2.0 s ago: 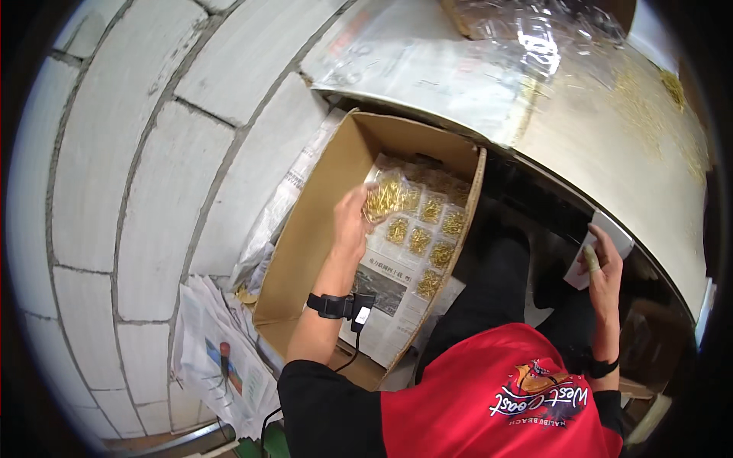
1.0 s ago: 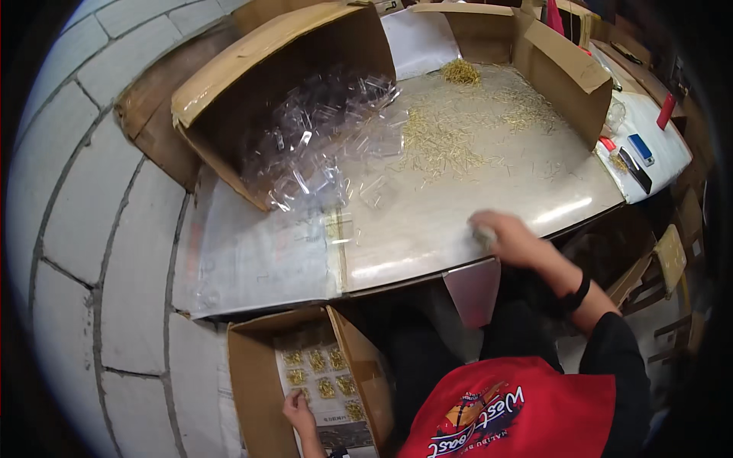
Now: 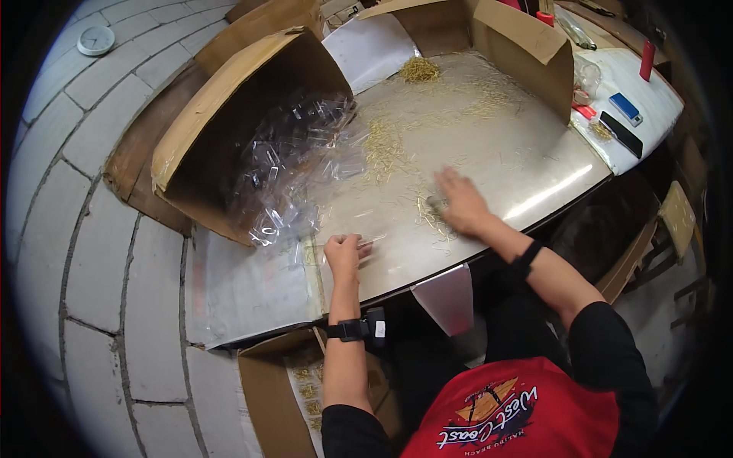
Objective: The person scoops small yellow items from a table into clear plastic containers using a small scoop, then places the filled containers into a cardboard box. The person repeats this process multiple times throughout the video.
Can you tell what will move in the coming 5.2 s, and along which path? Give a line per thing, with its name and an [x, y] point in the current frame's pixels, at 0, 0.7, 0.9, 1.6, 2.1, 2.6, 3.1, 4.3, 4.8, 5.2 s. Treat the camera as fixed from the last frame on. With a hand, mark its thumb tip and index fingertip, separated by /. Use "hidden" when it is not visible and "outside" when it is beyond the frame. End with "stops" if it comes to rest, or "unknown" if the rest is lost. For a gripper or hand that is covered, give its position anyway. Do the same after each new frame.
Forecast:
clear plastic pin container: [359, 243] [416, 358] [454, 347] [470, 339] [459, 345] [461, 342] [465, 338] [468, 336] [456, 353] [460, 351]
left hand: [356, 237]/[355, 235] [395, 349]/[404, 344] [432, 331]/[445, 331] [450, 324]/[467, 321] [447, 336]/[455, 330] [447, 330]/[456, 324] [448, 328]/[460, 323] [450, 320]/[464, 315] [437, 339]/[454, 337] [438, 336]/[454, 334]
right hand: [436, 201]/[442, 176] [414, 195]/[414, 176] [411, 234]/[402, 209] [485, 316]/[471, 303] [451, 282]/[441, 267] [418, 242]/[416, 220] [460, 181]/[461, 162] [456, 312]/[445, 291] [484, 329]/[477, 322] [462, 334]/[458, 327]

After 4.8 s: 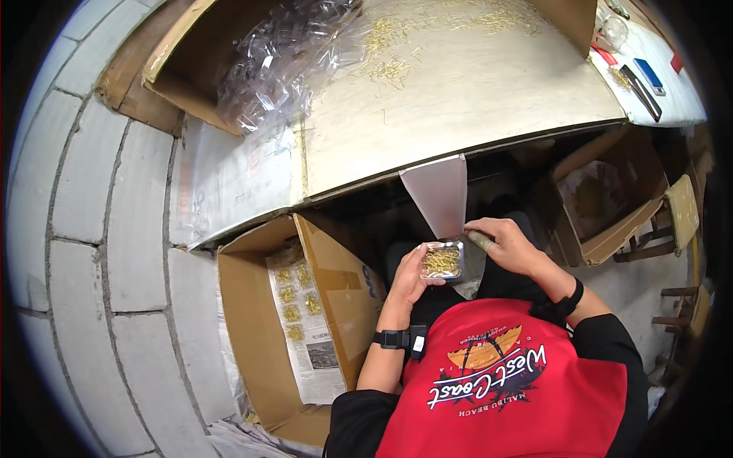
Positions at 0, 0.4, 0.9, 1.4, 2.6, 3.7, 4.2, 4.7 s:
clear plastic pin container: [442, 261] [445, 255] [450, 245] [450, 247] [437, 240] [443, 244] [442, 250] [442, 242]
left hand: [423, 243]/[441, 245] [423, 237]/[442, 238] [430, 231]/[444, 229] [430, 235]/[441, 229] [418, 233]/[430, 224] [426, 234]/[437, 226] [446, 245]/[446, 232] [438, 240]/[440, 228]
right hand: [475, 237]/[467, 227] [450, 238]/[446, 231] [471, 219]/[464, 211] [461, 226]/[454, 220] [457, 238]/[455, 228] [452, 261]/[445, 241] [459, 255]/[449, 237] [450, 266]/[441, 235]

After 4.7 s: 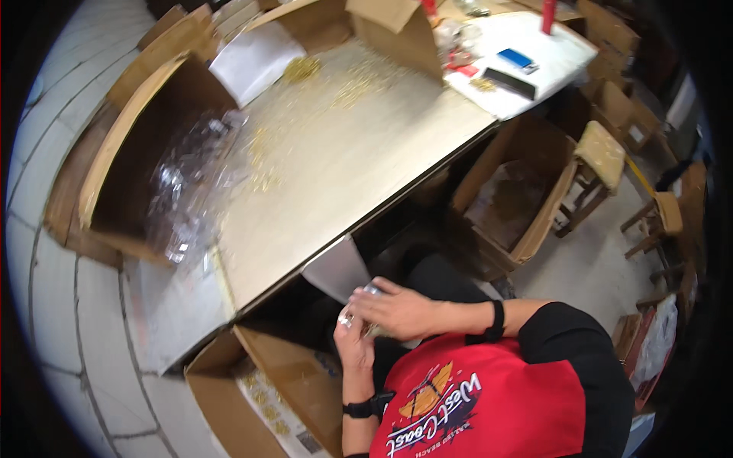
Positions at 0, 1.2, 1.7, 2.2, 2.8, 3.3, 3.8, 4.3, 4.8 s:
clear plastic pin container: [362, 311] [372, 316] [362, 320] [356, 318] [362, 312] [363, 320] [350, 287] [318, 297] [281, 307]
left hand: [358, 311]/[358, 299] [348, 310]/[363, 300] [346, 312]/[355, 302] [333, 310]/[349, 300] [337, 307]/[353, 298] [345, 306]/[355, 298] [328, 290]/[339, 281] [326, 275]/[341, 268] [254, 299]/[272, 289]
right hand: [376, 329]/[356, 306] [374, 302]/[364, 297] [377, 330]/[358, 308] [376, 337]/[352, 313] [380, 322]/[361, 275] [375, 328]/[352, 306] [357, 336]/[342, 315] [362, 321]/[350, 301] [371, 305]/[346, 284]

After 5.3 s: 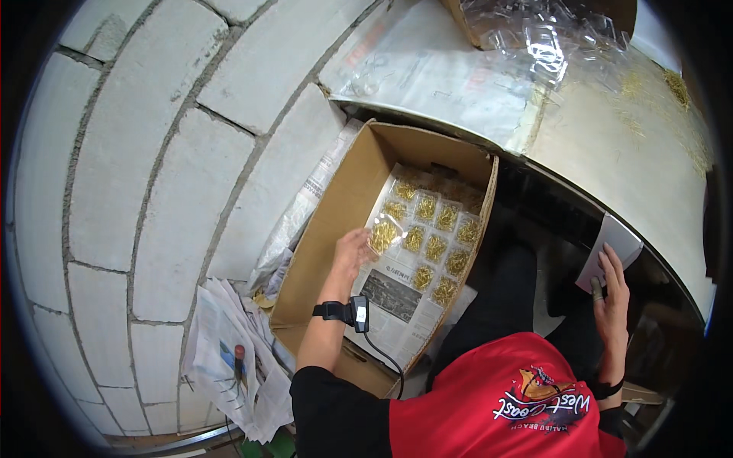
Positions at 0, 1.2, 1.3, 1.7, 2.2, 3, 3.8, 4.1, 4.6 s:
clear plastic pin container: [384, 235] [396, 267] [401, 264] stops
clear plastic pin container: hidden [535, 102] [535, 102] [535, 102] [533, 113] [547, 256] [564, 295] [564, 299] [557, 304]
left hand: [364, 234]/[369, 230] [399, 274]/[404, 261] [397, 250]/[400, 241] [514, 107]/[502, 98] [516, 105]/[509, 105] [533, 255]/[538, 239] [559, 268]/[565, 278] [557, 274]/[564, 283] [545, 278]/[551, 285]
right hand: [598, 282]/[602, 254] [594, 266]/[593, 238] [613, 250]/[615, 221] [599, 159]/[599, 137] [617, 112]/[625, 100] [624, 182]/[632, 163] [611, 232]/[619, 212] [613, 295]/[617, 274] [564, 317]/[563, 297]

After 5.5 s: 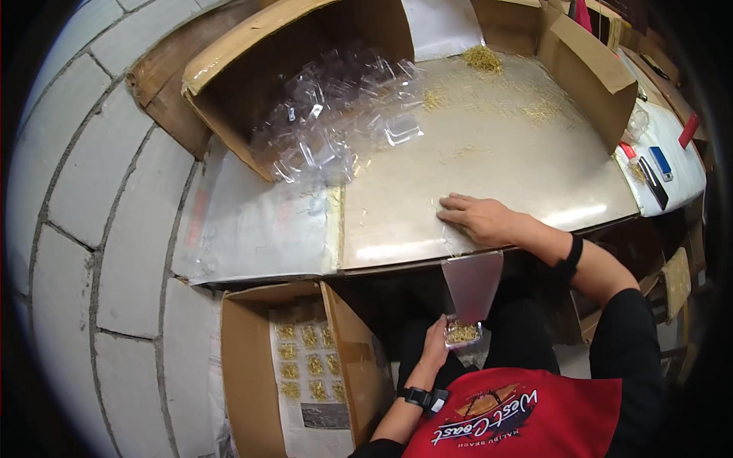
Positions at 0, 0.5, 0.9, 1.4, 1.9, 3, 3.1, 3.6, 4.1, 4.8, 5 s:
clear plastic pin container: [463, 333] [463, 328] [461, 343] [454, 347] [465, 338] [461, 330] [463, 330] [434, 318] [277, 377] [301, 408] [301, 404]
left hand: [443, 316]/[459, 317] [442, 307]/[456, 305] [447, 325]/[459, 328] [436, 319]/[447, 317] [447, 322]/[458, 319] [439, 320]/[449, 314] [440, 319]/[450, 313] [403, 308]/[424, 305] [256, 382]/[261, 373] [303, 418]/[303, 419] [312, 422]/[311, 416]
right hand: [459, 224]/[442, 212] [453, 280]/[448, 260] [504, 326]/[496, 314] [465, 358]/[458, 334] [480, 343]/[477, 305] [482, 319]/[481, 305] [484, 319]/[484, 306] [502, 306]/[501, 292] [499, 298]/[489, 285] [453, 316]/[441, 309] [465, 314]/[453, 305]

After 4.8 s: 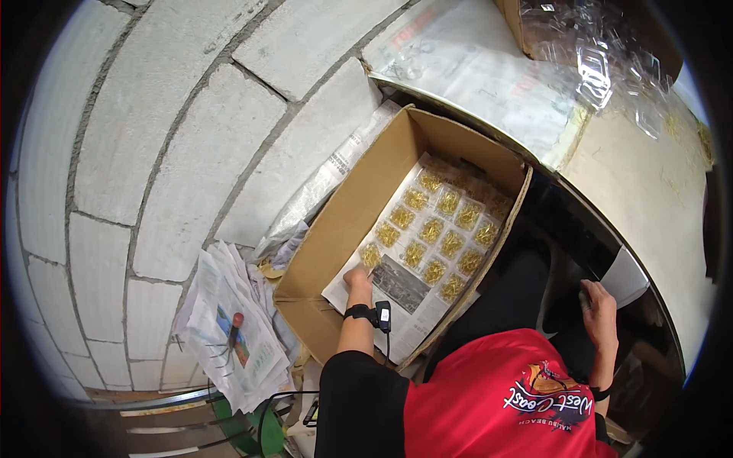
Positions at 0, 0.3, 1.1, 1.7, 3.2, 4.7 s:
clear plastic pin container: [647, 118] [647, 118] [647, 118] [651, 124] [631, 188] [572, 237]
left hand: [362, 265]/[359, 265] [369, 275]/[371, 269] [638, 145]/[644, 129] [659, 145]/[652, 121] [622, 178]/[627, 173] [564, 230]/[576, 213]
right hand: [586, 296]/[585, 282] [592, 304]/[593, 289] [688, 171]/[697, 180] [676, 200]/[680, 190] [630, 205]/[628, 201] [656, 223]/[668, 210]

